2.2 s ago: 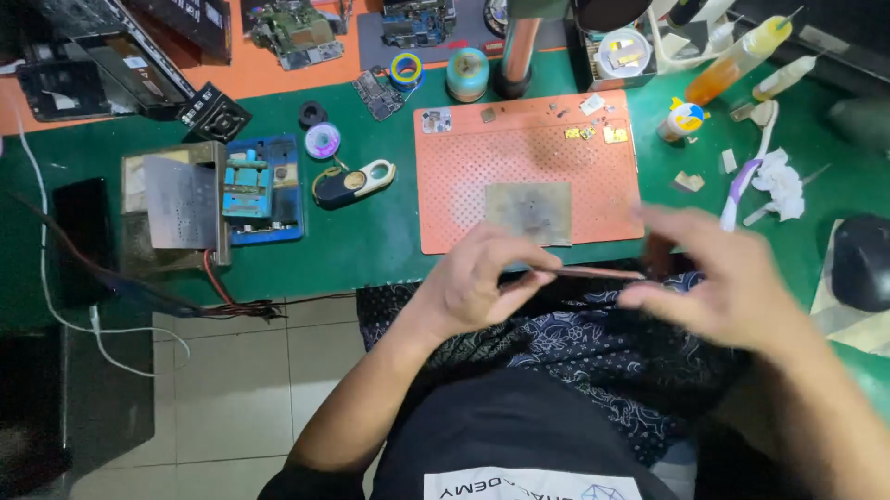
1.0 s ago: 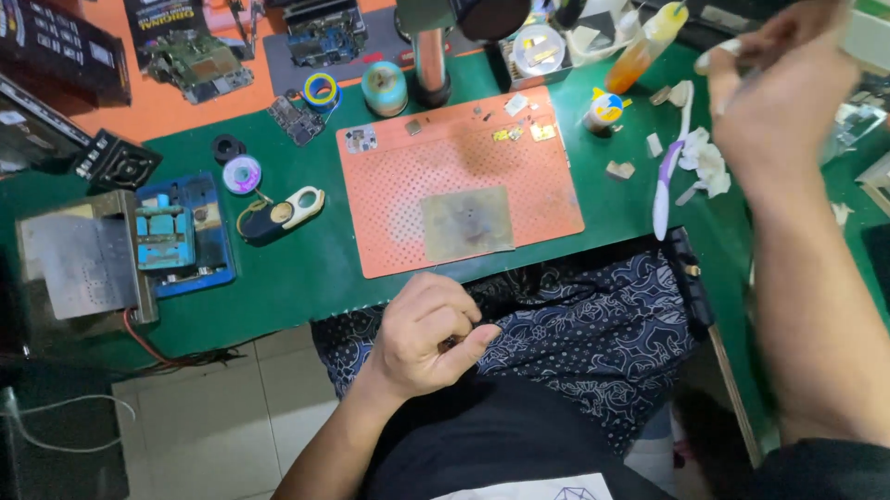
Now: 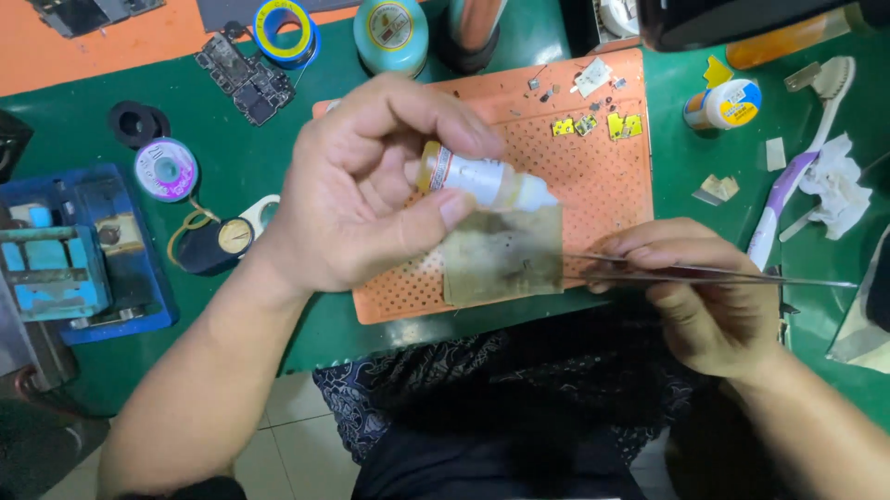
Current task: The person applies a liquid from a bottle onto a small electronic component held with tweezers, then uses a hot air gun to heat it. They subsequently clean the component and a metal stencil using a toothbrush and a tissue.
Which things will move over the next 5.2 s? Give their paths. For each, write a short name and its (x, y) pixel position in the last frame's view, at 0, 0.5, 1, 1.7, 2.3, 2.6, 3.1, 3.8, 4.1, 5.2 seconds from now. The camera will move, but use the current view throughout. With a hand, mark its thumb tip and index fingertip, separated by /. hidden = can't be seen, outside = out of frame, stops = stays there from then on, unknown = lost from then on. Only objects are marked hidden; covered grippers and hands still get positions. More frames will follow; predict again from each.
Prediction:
metal tweezers: (709, 274) (668, 269) (666, 270) (657, 267) (660, 263) (659, 265) (658, 264) (658, 264) (660, 264) (658, 276)
small needle-tip flux bottle: (480, 181) (458, 186) (474, 217) (466, 249) (467, 249) (466, 248) (469, 246) (469, 247) (470, 247) (2, 88)
left hand: (467, 200)/(470, 145) (454, 204)/(461, 164) (486, 237)/(490, 204) (488, 259)/(473, 248) (485, 252)/(474, 249) (485, 252)/(477, 245) (484, 250)/(479, 242) (488, 247)/(481, 244) (490, 247)/(482, 246) outside
right hand: (664, 286)/(641, 258) (617, 287)/(624, 259) (620, 280)/(626, 263) (612, 277)/(618, 255) (616, 273)/(616, 250) (615, 274)/(619, 251) (616, 270)/(617, 250) (616, 270)/(618, 249) (614, 272)/(620, 249) (620, 286)/(619, 265)

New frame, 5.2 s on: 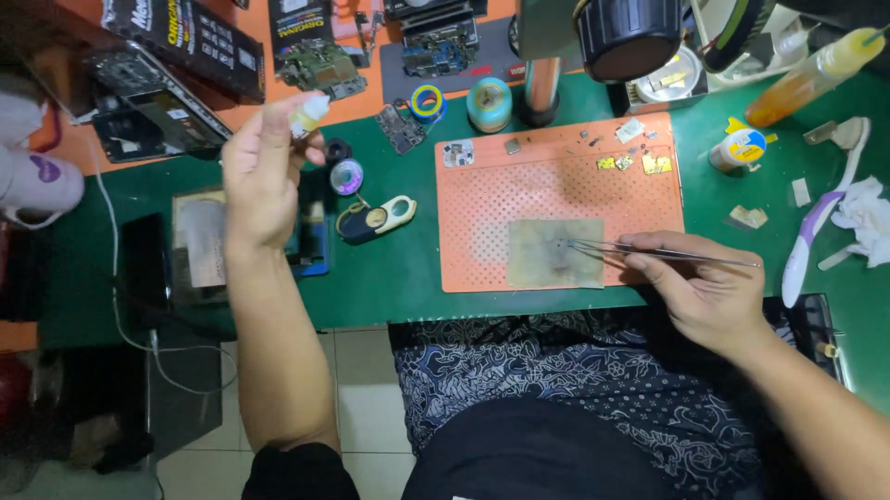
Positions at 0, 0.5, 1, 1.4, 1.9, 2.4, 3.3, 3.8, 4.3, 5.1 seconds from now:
small needle-tip flux bottle: (307, 115) (325, 113) (421, 93) (429, 96) stops
teal hot air gun: hidden hidden hidden hidden hidden hidden (492, 156) (498, 159) (492, 176) (501, 188)
left hand: (277, 113)/(312, 99) (345, 125)/(326, 91) (440, 108)/(423, 73) unknown

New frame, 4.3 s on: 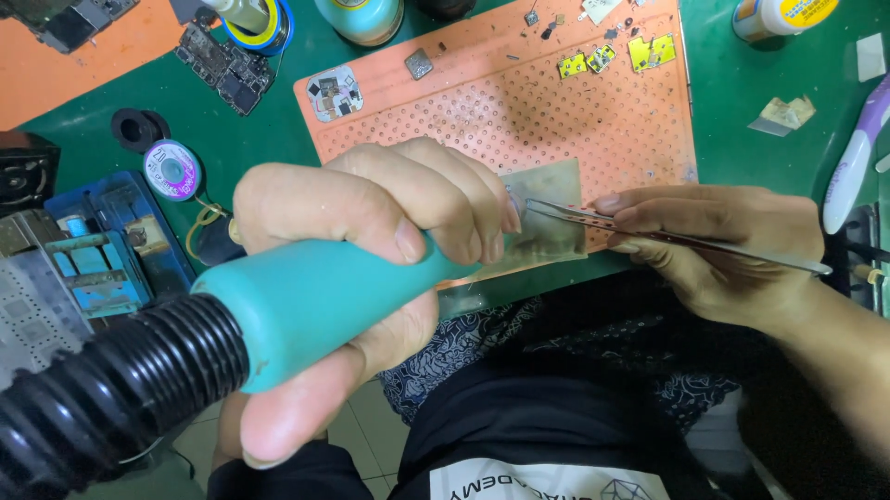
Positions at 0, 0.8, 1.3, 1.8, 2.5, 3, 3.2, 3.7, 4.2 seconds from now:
teal hot air gun: (341, 294) (372, 318) (365, 310) (365, 298) (381, 315) (390, 319) (393, 318) (374, 310) (370, 304)
left hand: (255, 460)/(404, 241) (290, 475)/(428, 259) (293, 465)/(426, 263) (294, 441)/(422, 250) (306, 465)/(438, 269) (316, 471)/(446, 273) (318, 471)/(446, 274) (296, 464)/(425, 260) (291, 462)/(424, 257)

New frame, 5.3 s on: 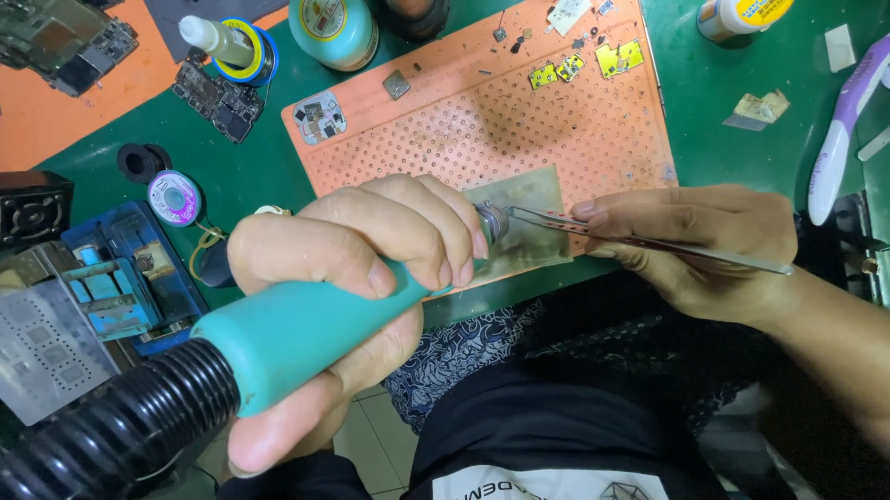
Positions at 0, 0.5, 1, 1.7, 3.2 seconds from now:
teal hot air gun: (320, 326) (329, 334) (332, 335) (342, 334) (321, 323)
left hand: (251, 468)/(377, 282) (261, 480)/(377, 289) (265, 483)/(379, 289) (275, 477)/(393, 285) (249, 469)/(367, 275)

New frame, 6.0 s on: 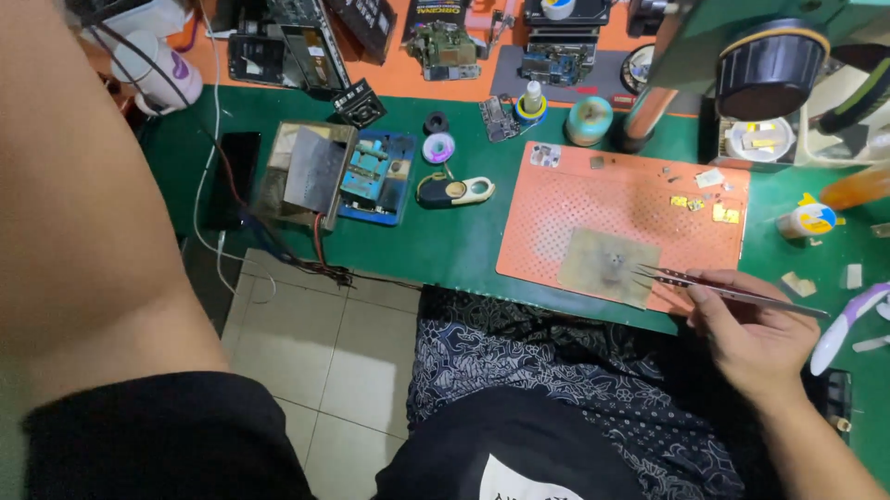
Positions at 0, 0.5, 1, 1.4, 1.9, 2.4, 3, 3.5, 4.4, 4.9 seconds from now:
metal tweezers: (731, 292) (741, 313) outside (810, 317) (709, 294) (706, 294) (702, 298) (716, 331) (519, 346) (487, 299)
purple and white toothbrush: (862, 304) (862, 304) (862, 304) (862, 304) (862, 304) (862, 304) (862, 304) (862, 304) (870, 296) outside
right hand: (696, 283)/(697, 279) (708, 301)/(717, 302) outside (785, 311)/(771, 299) (676, 295)/(684, 277) (677, 294)/(685, 284) (677, 297)/(684, 287) (660, 310)/(669, 299) (847, 318)/(884, 348) outside

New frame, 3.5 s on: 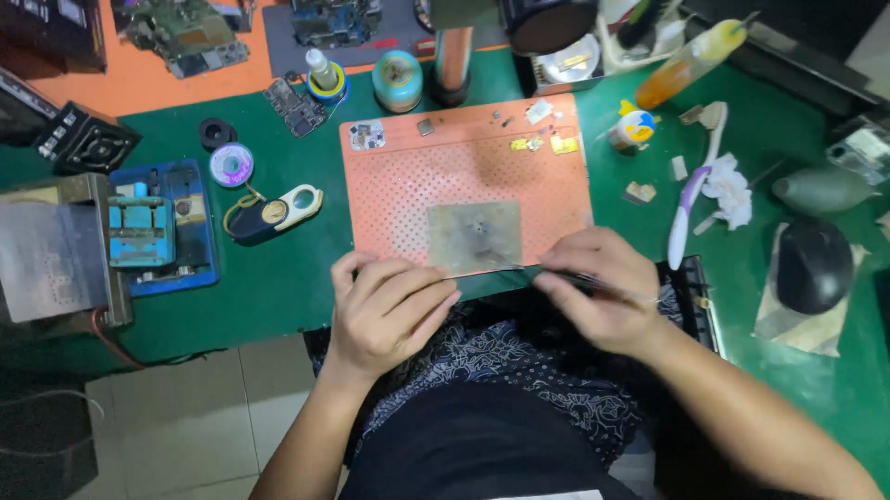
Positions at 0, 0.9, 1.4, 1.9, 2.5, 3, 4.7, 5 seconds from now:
metal tweezers: (591, 283) (403, 392) (349, 348) (376, 306) (387, 306) (386, 307) (439, 292) (436, 293)
purple and white toothbrush: (695, 183) (696, 181) (797, 208) (669, 310) (661, 303) (684, 329) (815, 168) (634, 250)
left hand: (457, 297)/(460, 292) (444, 382)/(442, 371) (386, 338)/(374, 329) (417, 291)/(406, 293) (426, 296)/(415, 294) (426, 296)/(415, 294) (460, 281)/(439, 290) (458, 280)/(439, 291)
right hand: (535, 279)/(540, 265) (688, 215)/(719, 227) (812, 280)/(804, 249) (686, 329)/(656, 322) (681, 329)/(652, 317) (696, 350)/(666, 332) (794, 247)/(811, 190) (648, 310)/(649, 266)

